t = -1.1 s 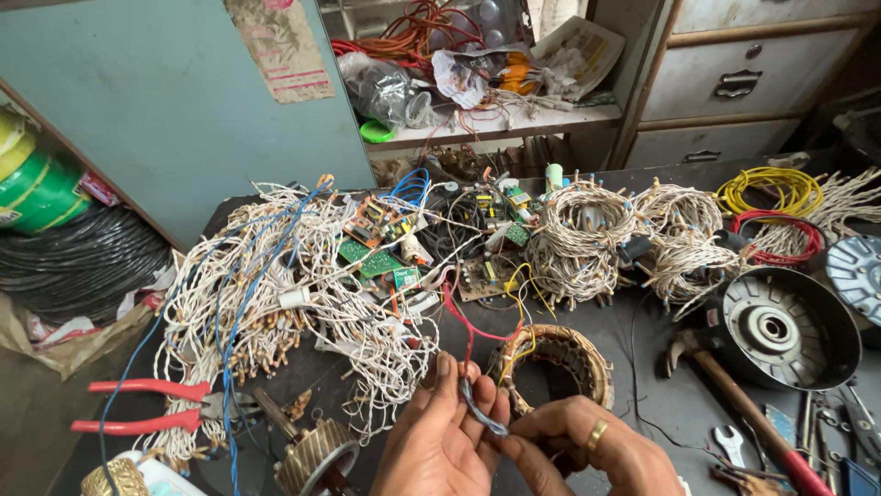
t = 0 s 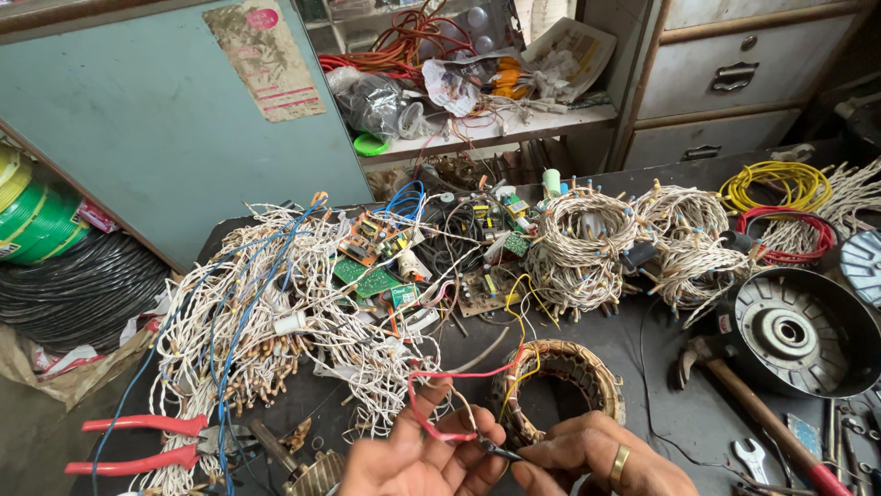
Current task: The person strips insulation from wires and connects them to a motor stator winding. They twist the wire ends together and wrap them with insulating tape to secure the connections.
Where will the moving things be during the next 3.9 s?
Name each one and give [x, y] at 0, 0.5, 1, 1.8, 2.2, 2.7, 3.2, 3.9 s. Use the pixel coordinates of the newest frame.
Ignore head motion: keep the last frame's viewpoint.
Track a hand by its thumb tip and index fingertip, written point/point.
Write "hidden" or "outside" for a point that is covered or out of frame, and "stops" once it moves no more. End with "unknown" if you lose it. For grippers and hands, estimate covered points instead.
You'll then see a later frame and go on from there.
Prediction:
red and white wires with black taped joint: [438, 406] [442, 393] [458, 392] [464, 411] [457, 420] [425, 410] [365, 426] [347, 450]
left hand: [429, 416]/[445, 378] [450, 420]/[458, 376] [439, 422]/[460, 379] [475, 416]/[488, 439] [452, 408]/[461, 431] [409, 399]/[417, 410] [385, 439]/[334, 430] [516, 426]/[512, 411]
right hand: [525, 468]/[535, 458] [529, 456]/[535, 440] [532, 455]/[533, 437] [535, 459]/[558, 426] [539, 470]/[539, 444] [539, 463]/[544, 445] [553, 457]/[545, 431] [674, 372]/[649, 340]

